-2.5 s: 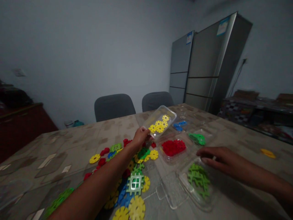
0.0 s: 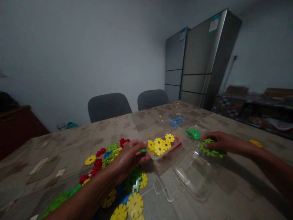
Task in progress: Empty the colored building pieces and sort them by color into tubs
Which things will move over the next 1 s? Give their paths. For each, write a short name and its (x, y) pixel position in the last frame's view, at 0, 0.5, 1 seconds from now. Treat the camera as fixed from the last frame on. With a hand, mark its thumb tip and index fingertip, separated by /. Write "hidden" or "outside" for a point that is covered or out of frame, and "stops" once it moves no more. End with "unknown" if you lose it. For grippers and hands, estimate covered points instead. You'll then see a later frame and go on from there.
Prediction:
clear tub of yellow pieces: (161, 145) (161, 134) (154, 129)
bunch of light green lattice pieces: (212, 149) (211, 143) (193, 170)
left hand: (148, 143)/(146, 145) (146, 137)/(143, 137) (145, 121)/(145, 121)
right hand: (202, 146)/(201, 146) (201, 140)/(200, 139) (189, 164)/(187, 162)

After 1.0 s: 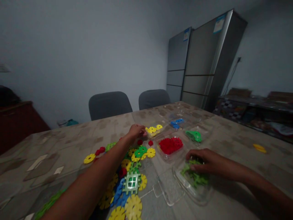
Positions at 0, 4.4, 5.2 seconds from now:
bunch of light green lattice pieces: (194, 173) (185, 180) (185, 180)
left hand: (146, 120)/(146, 121) outside/(93, 202) outside/(89, 208)
right hand: (190, 167)/(188, 165) (187, 156)/(187, 162) outside

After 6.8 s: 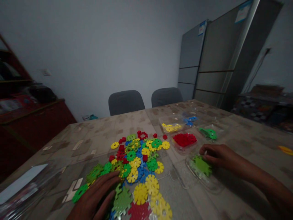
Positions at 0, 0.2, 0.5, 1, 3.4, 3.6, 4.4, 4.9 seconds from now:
left hand: (114, 194)/(121, 180) (113, 189)/(120, 176) (101, 189)/(110, 175) (114, 201)/(123, 184) unknown
right hand: (203, 156)/(202, 159) (203, 150)/(203, 153) (182, 186)/(174, 177) (155, 193)/(148, 181) (197, 121)/(195, 117) (195, 124)/(193, 120) (194, 125)/(192, 122) (160, 180)/(163, 189)

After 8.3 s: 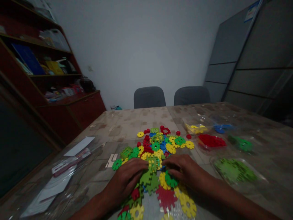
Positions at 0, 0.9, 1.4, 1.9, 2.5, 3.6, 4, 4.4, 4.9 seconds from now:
dark green flower disc: (171, 179) (161, 165) (164, 164) (164, 164) (164, 164) (164, 164) (164, 164) (164, 164) hidden
yellow flower disc: (164, 181) (164, 181) (164, 182) (182, 180) (178, 176) (192, 128) hidden hidden hidden
left hand: (141, 172)/(150, 169) (143, 172)/(151, 170) (141, 173)/(150, 172) (141, 173)/(150, 171) (140, 173)/(148, 169) (139, 164)/(146, 164) (135, 178)/(144, 170) (126, 147)/(128, 145) (129, 178)/(134, 164)
right hand: (169, 170)/(161, 171) (169, 165)/(162, 164) (168, 193)/(164, 188) (183, 171)/(181, 174) (187, 188)/(175, 176) (197, 132)/(193, 131) (179, 216)/(173, 213) (163, 212)/(163, 215) (156, 200)/(143, 183)

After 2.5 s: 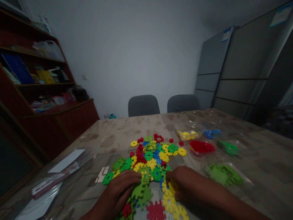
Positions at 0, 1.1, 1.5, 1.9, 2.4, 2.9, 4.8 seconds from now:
yellow flower disc: (171, 186) (183, 135) hidden hidden hidden hidden hidden
stack of light green lattice pieces: hidden hidden (117, 203) (117, 203) (117, 203) (127, 195) (143, 192)
left hand: (132, 186)/(141, 181) (132, 176)/(139, 175) (126, 191)/(135, 182) (117, 158)/(120, 156) (120, 192)/(126, 176) (122, 186)/(127, 185) (140, 197)/(143, 179)
right hand: (180, 199)/(169, 186) (187, 139)/(184, 138) outside outside (149, 215)/(135, 197) (146, 197)/(140, 189) (144, 198)/(141, 195)

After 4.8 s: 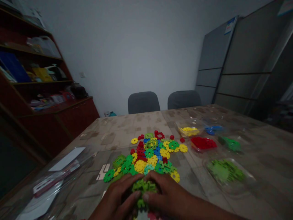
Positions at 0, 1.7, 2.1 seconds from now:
stack of light green lattice pieces: (144, 190) (228, 167) (224, 170)
right hand: (145, 195)/(143, 192) (227, 161)/(221, 160) (225, 169)/(220, 164)

